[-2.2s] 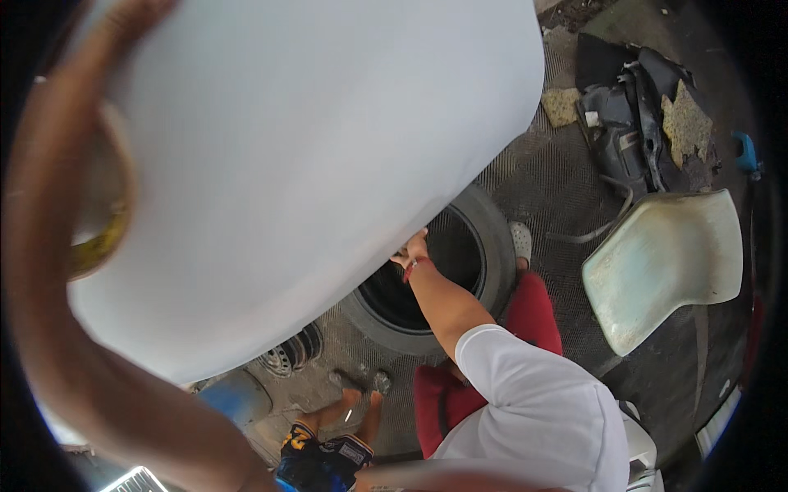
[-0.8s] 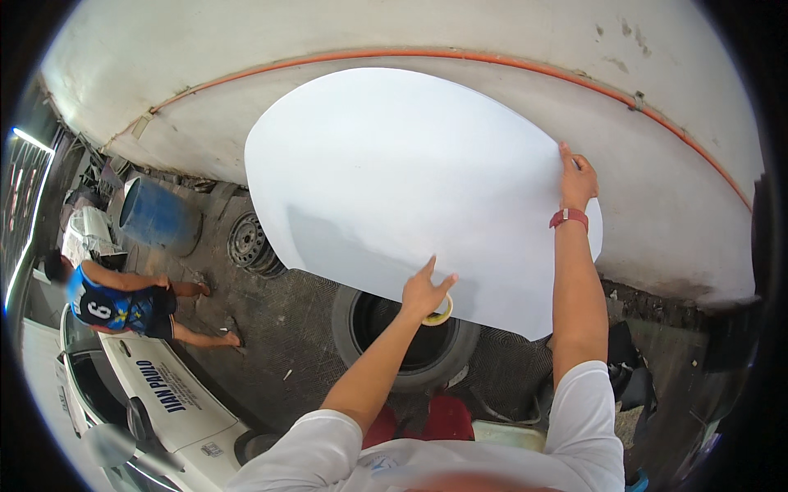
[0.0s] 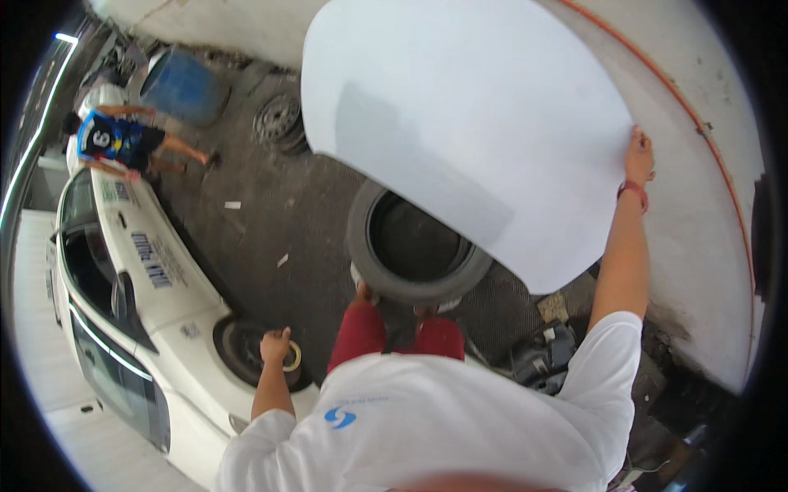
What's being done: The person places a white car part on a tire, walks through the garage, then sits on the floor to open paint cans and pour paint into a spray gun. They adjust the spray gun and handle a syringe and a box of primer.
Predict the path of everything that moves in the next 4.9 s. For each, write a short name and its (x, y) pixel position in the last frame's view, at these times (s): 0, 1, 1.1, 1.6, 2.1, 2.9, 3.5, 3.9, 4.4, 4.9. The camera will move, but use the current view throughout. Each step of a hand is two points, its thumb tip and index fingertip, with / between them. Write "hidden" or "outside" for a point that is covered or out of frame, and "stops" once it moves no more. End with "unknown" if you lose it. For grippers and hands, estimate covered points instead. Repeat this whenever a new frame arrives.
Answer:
white car hood panel: (462, 129) (475, 99) (475, 99) (475, 99) (475, 99) (475, 99) hidden hidden hidden hidden
roll of masking tape: (289, 357) (284, 370) (279, 378) (268, 363) (200, 280) (157, 218) (158, 201) (142, 181) (127, 152) (115, 130)
left hand: (288, 331)/(281, 335) (279, 354)/(277, 353) (276, 364)/(274, 359) (265, 360)/(264, 351) (199, 281)/(197, 280) (158, 221)/(160, 221) (157, 199)/(160, 202) (141, 180)/(143, 180) (127, 152)/(126, 154) (115, 130)/(114, 131)
right hand: (632, 126)/(640, 131) (434, 360)/(445, 361) (428, 336)/(438, 340) (347, 269)/(362, 267) (259, 150)/(273, 146) (215, 140)/(223, 141) (163, 109)/(171, 106) (168, 118)/(176, 116) (165, 114)/(169, 115) (139, 89)/(143, 87)

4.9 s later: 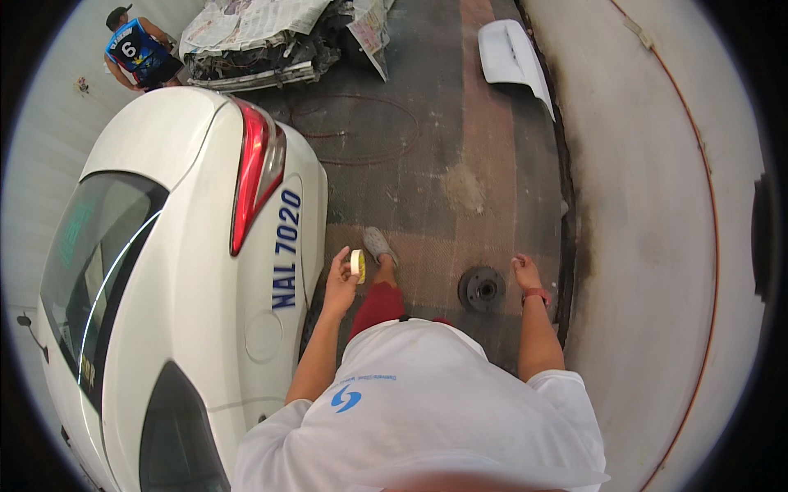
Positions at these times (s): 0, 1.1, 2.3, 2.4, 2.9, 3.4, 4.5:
roll of masking tape: (357, 266) (287, 58) (158, 77) (150, 83) (125, 90) (127, 72) (190, 25)
left hand: (358, 276)/(349, 249) (284, 55)/(270, 61) (157, 74)/(149, 83) (149, 79)/(142, 89) (124, 89)/(118, 98) (124, 74)/(124, 75) (164, 25)/(167, 23)
right hand: (515, 260)/(519, 257) (427, 65)/(437, 69) (166, 74)/(164, 76) (158, 79)/(157, 81) (129, 86)/(130, 87) (128, 73)/(129, 71) (187, 26)/(191, 26)

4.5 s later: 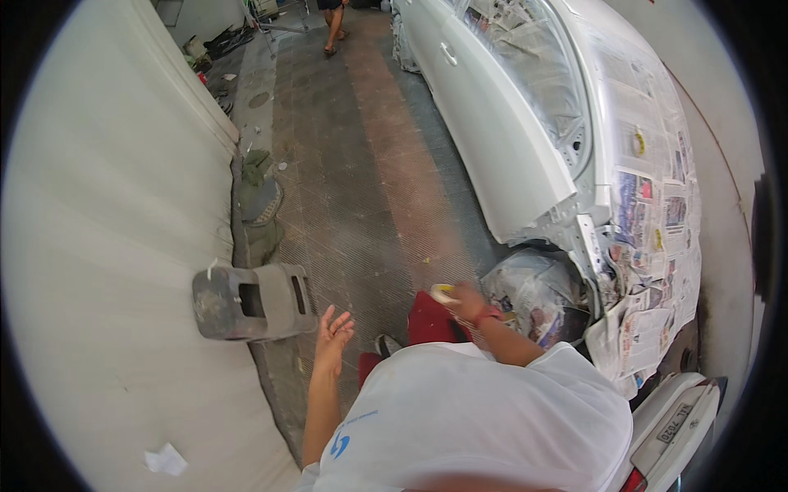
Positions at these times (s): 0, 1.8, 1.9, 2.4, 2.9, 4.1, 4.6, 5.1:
roll of masking tape: (445, 294) (374, 85) (365, 60) (347, 43) (332, 37) (331, 11) (337, 11) (343, 0)
left hand: (349, 329)/(333, 308) (168, 119)/(159, 127) (141, 118)/(132, 129) (210, 105)/(210, 109) (271, 52)/(270, 56) (282, 26)/(281, 29) outside outside
right hand: (446, 305)/(452, 298) (371, 88)/(380, 87) (365, 62)/(369, 62) (346, 44)/(351, 43) (331, 38)/(334, 38) (331, 9)/(336, 10) (338, 10)/(341, 11) outside/(345, 0)

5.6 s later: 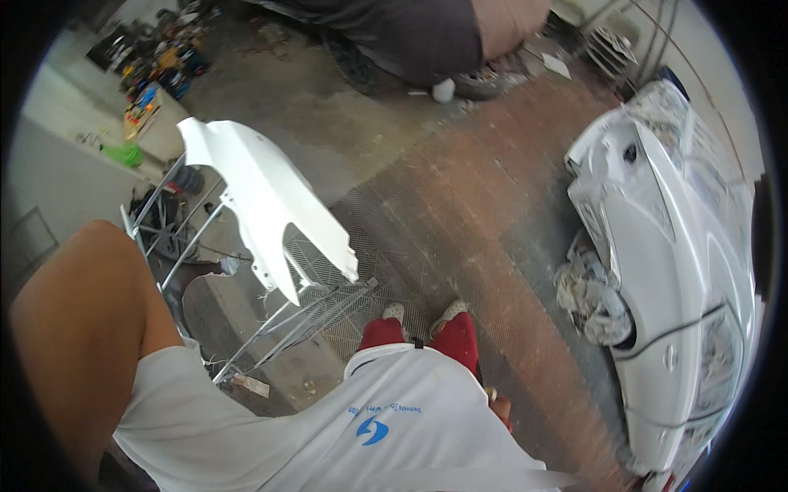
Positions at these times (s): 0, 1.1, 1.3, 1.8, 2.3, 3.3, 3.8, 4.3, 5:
roll of masking tape: (491, 395) (535, 245) (519, 196) (443, 112) (288, 57) (203, 76) (189, 82) (184, 51) (181, 43)
left hand: (440, 426)/(579, 237) outside outside (268, 10)/(256, 11) (275, 62)/(268, 69) (201, 74)/(197, 83) (186, 80)/(185, 85) (183, 50)/(179, 54) (182, 42)/(180, 45)
right hand: (489, 396)/(495, 399) (540, 249)/(544, 245) (524, 199)/(528, 195) (443, 109)/(447, 107) (289, 51)/(287, 54) (216, 19)/(217, 20) (266, 38)/(270, 39) (242, 23)/(248, 23) (233, 15)/(236, 15)

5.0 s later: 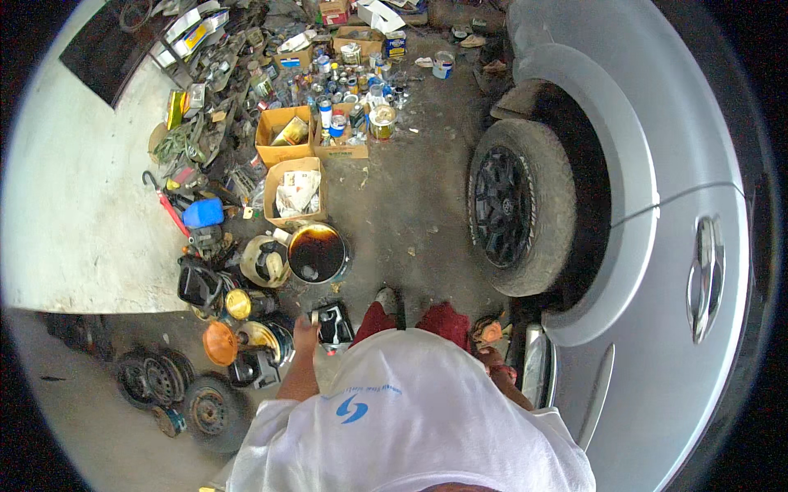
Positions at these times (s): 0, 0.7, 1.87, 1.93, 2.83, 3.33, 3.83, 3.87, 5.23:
roll of masking tape: (314, 320) (349, 220) (382, 89) (383, 90) (404, 4) (398, 25) (397, 35) (398, 35) hidden
metal spray gun with cup: hidden hidden hidden hidden (383, 62) (383, 62) (383, 62) (383, 62) (390, 85)
left hand: (317, 320)/(308, 311) (351, 212)/(342, 210) (387, 85)/(381, 92) (391, 86)/(385, 92) (409, 18)/(395, 21) (454, 17)/(447, 26) (404, 60)/(398, 67) stops
right hand: (477, 351)/(480, 350) (476, 166)/(478, 162) (465, 46)/(467, 48) (464, 44)/(467, 47) outside/(408, 1) (401, 24)/(401, 23) (401, 31)/(398, 31) (402, 31)/(399, 31) (393, 88)/(391, 88)

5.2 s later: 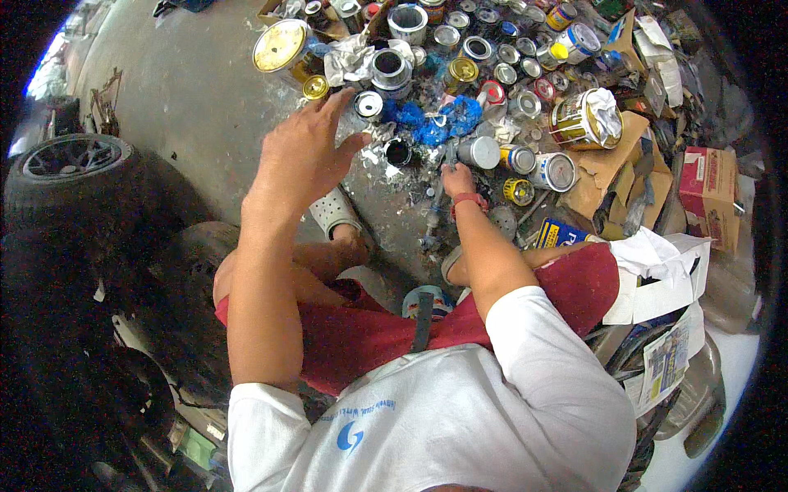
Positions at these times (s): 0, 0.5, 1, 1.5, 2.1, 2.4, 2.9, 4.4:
metal spray gun with cup: (451, 160) (437, 157) (336, 108) (208, 98) (210, 108) (243, 113) (319, 76) (366, 169)
round white spray gun cup lid: (485, 153) (487, 146) (368, 42) (151, 37) (171, 36) (220, 46) (374, 28) (468, 134)
small open can of black paint: (398, 154) (398, 154) (398, 154) (397, 156) (412, 132) (424, 97) stops
left hand: (360, 137)/(345, 94) (408, 183)/(406, 135) (350, 132)/(303, 82) (222, 98)/(220, 85) (219, 112)/(227, 98) (255, 110)/(248, 96) (332, 100)/(289, 60) (376, 173)/(353, 161)
right hand: (439, 163)/(453, 167) (433, 159)/(440, 165) (433, 178)/(439, 146) (393, 180)/(405, 139) (403, 144)/(425, 105) (418, 112)/(431, 78) (420, 21)/outside (453, 143)/(483, 116)

